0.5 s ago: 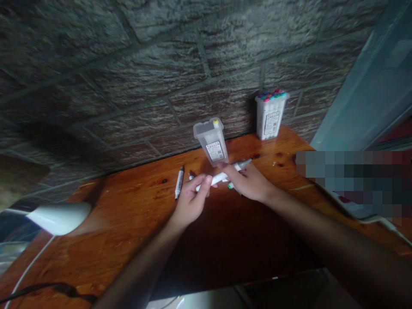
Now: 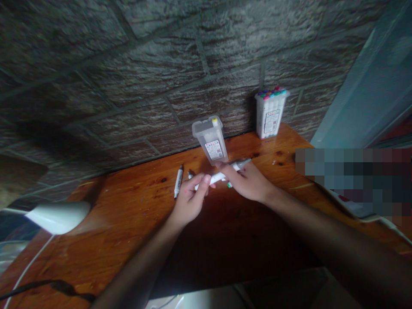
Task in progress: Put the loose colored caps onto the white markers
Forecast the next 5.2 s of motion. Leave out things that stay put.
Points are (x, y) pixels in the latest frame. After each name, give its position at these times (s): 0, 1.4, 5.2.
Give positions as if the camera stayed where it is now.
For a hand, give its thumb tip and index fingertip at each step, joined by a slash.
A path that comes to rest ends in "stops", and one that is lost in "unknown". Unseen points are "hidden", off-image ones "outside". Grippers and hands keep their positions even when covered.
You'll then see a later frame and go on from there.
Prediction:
white marker with dark tip: (229, 171) (229, 171) (244, 152)
white cap with yellow end: (199, 186) (200, 186) (194, 170)
left hand: (208, 179)/(213, 189) (209, 179)/(214, 190) (199, 173)/(204, 173)
right hand: (216, 164)/(228, 180) (217, 165)/(228, 179) (246, 143)/(253, 162)

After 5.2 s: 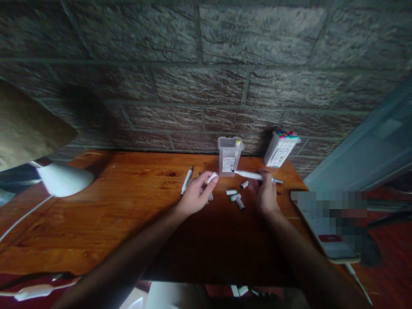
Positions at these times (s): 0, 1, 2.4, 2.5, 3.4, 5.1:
white marker with dark tip: (256, 177) (256, 179) (256, 186) (253, 188) (263, 173) (251, 180)
white cap with yellow end: (212, 178) (213, 180) (219, 184) (218, 186) (221, 186) (222, 187)
left hand: (216, 182)/(218, 183) (217, 183)/(219, 181) (222, 189)/(225, 181) (223, 190)/(225, 182) (226, 192)/(225, 184) (225, 192)/(227, 189)
right hand: (260, 171)/(261, 187) (259, 171)/(259, 187) (254, 177)/(257, 191) (249, 179)/(253, 193) (251, 169)/(249, 166) (235, 185)/(233, 191)

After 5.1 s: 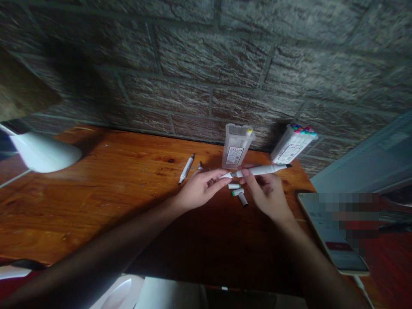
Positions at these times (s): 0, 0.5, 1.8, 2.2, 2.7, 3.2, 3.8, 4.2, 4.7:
white marker with dark tip: (261, 171) (276, 165) (253, 167) (248, 167) (250, 167) (258, 167) (269, 172) (260, 174) (278, 167)
white cap with yellow end: (226, 176) (228, 176) (225, 174) (224, 173) (226, 177) (224, 174) (222, 173) (222, 175) (218, 167)
left hand: (229, 182)/(231, 179) (230, 183)/(232, 178) (228, 180)/(228, 175) (228, 180)/(228, 174) (229, 183)/(229, 178) (226, 180)/(227, 173) (225, 178)/(227, 171) (227, 180)/(227, 175) (222, 172)/(220, 167)
right hand: (242, 175)/(238, 181) (259, 162)/(255, 159) (243, 172)/(250, 185) (239, 175)/(242, 184) (240, 174)/(248, 186) (246, 170)/(255, 185) (251, 167)/(248, 168) (241, 175)/(239, 173) (258, 163)/(256, 164)

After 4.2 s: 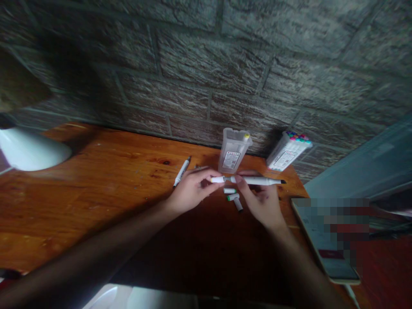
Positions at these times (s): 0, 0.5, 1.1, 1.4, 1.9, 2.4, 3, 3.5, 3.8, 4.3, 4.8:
white marker with dark tip: (256, 180) (273, 174) (268, 171) (260, 176) (263, 178) (273, 173) (271, 172) stops
white cap with yellow end: (218, 179) (214, 172) (214, 175) (216, 176) (216, 178) (211, 172) (215, 178) (218, 201) stops
white cap with yellow end: hidden (207, 192) (207, 192) (207, 192) (207, 192) (207, 192) (207, 192) (207, 192) (207, 192) (217, 191) (216, 191)
left hand: (222, 185)/(223, 180) (217, 177)/(216, 172) (220, 182)/(221, 172) (222, 183)/(222, 174) (221, 185)/(221, 178) (216, 178)/(216, 171) (221, 186)/(220, 179) (217, 183)/(214, 177) (203, 177)/(192, 183) (204, 183)/(196, 190) (198, 159)/(193, 161)
right hand: (236, 180)/(234, 179) (254, 169)/(252, 169) (258, 166)/(251, 168) (245, 173)/(242, 174) (243, 176)/(239, 175) (257, 167)/(254, 182) (261, 166)/(257, 171) (262, 166)/(259, 174) (258, 168)/(255, 174) (258, 168)/(257, 175) (260, 165)/(262, 179)

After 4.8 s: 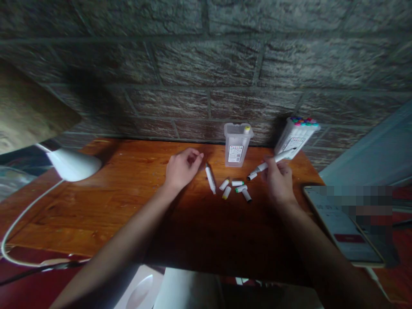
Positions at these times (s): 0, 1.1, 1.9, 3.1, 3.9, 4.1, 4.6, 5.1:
white marker with dark tip: (273, 161) (274, 162) (273, 160) (268, 162) (268, 161) (267, 162) (266, 162) (265, 188)
white marker with green tip: hidden (196, 180) (202, 180) (197, 183) (208, 159) (207, 160) (202, 161) (221, 171)
left hand: (203, 156)/(200, 159) (203, 172)/(196, 176) (207, 164)/(200, 174) (202, 174)/(199, 174) (201, 151)/(204, 145) (201, 151)/(205, 146) (201, 152)/(200, 152) (218, 167)/(216, 164)
right hand: (264, 155)/(267, 168) (263, 154)/(268, 169) (261, 156)/(264, 170) (255, 159)/(259, 171) (257, 158)/(259, 169) (256, 158)/(260, 170) (254, 158)/(257, 172) (254, 176)/(267, 188)

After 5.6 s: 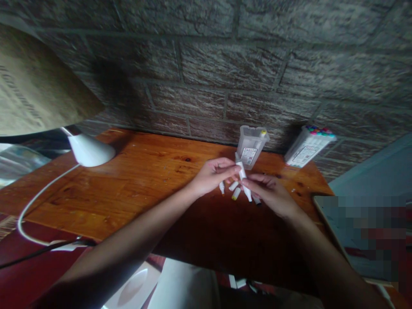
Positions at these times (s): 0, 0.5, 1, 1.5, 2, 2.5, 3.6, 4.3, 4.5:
white marker with green tip: (244, 179) (261, 166) (275, 168) (275, 180) (265, 181) (268, 178) (271, 175) (262, 183) (263, 179)
white cap with yellow end: (234, 185) (235, 184) (231, 162) (231, 162) (232, 162) (228, 157) (228, 157) (229, 160) (227, 160)
left hand: (242, 171)/(238, 173) (238, 187)/(236, 190) (236, 161)/(234, 162) (235, 161)/(234, 160) (234, 161)/(235, 163) (230, 155)/(231, 155) (230, 154)/(230, 156) (230, 154)/(228, 159) (230, 153)/(231, 155)
right hand: (244, 182)/(239, 183) (264, 167)/(258, 174) (266, 167)/(264, 163) (255, 179)/(252, 174) (250, 182)/(246, 173) (252, 175)/(252, 175) (255, 171)/(254, 176) (259, 167)/(254, 189) (262, 166)/(255, 159)

